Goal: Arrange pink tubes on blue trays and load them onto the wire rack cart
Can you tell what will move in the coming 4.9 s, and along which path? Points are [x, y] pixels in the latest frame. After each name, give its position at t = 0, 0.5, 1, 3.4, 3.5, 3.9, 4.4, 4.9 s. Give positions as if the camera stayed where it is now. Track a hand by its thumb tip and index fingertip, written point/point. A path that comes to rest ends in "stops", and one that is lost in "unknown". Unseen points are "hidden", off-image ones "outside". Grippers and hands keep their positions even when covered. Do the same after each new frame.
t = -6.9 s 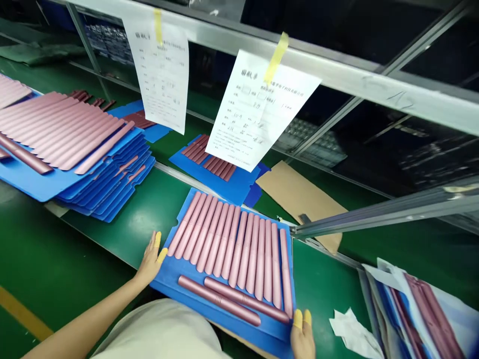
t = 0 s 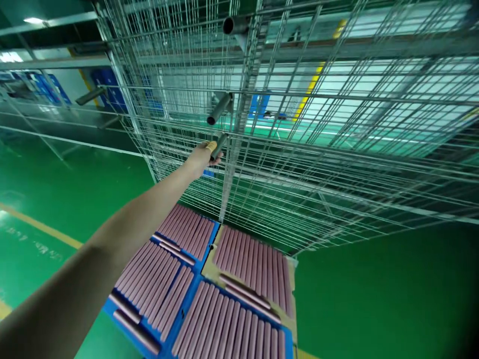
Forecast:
hinged wire rack shelf: [228, 175] [206, 259] [206, 302] hidden hidden hidden hidden hidden
left hand: [215, 142]/[219, 145] [152, 309]/[163, 303] outside unknown
right hand: [284, 299]/[284, 297] outside/[256, 356] outside unknown

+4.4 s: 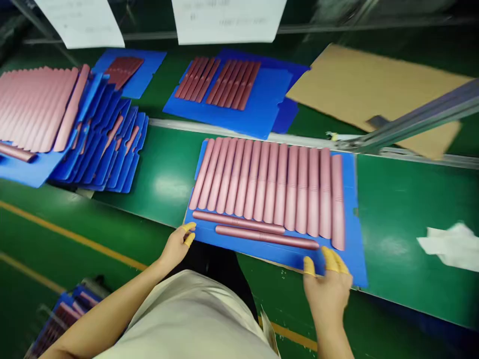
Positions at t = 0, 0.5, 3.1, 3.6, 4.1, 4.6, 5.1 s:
left hand: [193, 235]/[195, 226] [186, 221]/[189, 216] [224, 203]/[226, 189] [244, 204]/[247, 191] [263, 207]/[267, 192] [286, 208]/[295, 194] [304, 209]/[311, 208]
right hand: [307, 257]/[324, 247] [274, 250]/[275, 243] unknown

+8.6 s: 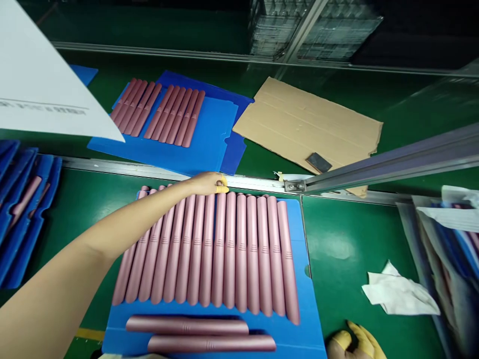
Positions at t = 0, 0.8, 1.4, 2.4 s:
left hand: [226, 191]/[225, 190] [266, 195]/[266, 193] [287, 204]/[288, 194] [144, 240]/[135, 218]

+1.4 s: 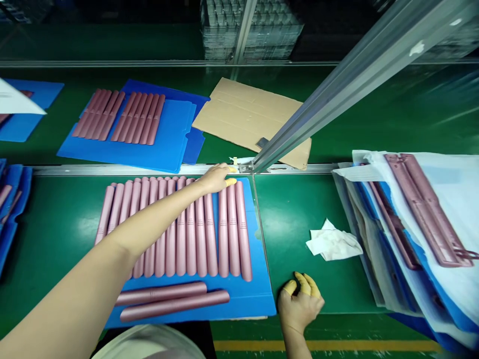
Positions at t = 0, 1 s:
left hand: [233, 180]/[236, 173] [116, 228]/[107, 212]

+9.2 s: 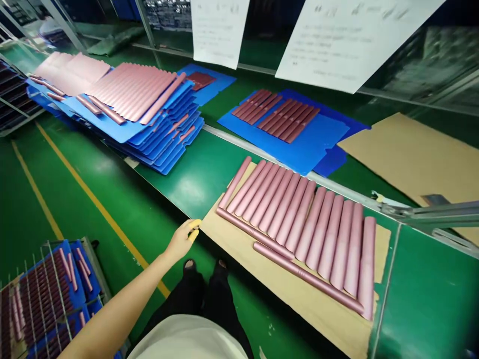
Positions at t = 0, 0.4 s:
cardboard sheet with pink tubes: [296, 239] [291, 229]
left hand: [196, 232]/[202, 223] [213, 212]/[213, 209]

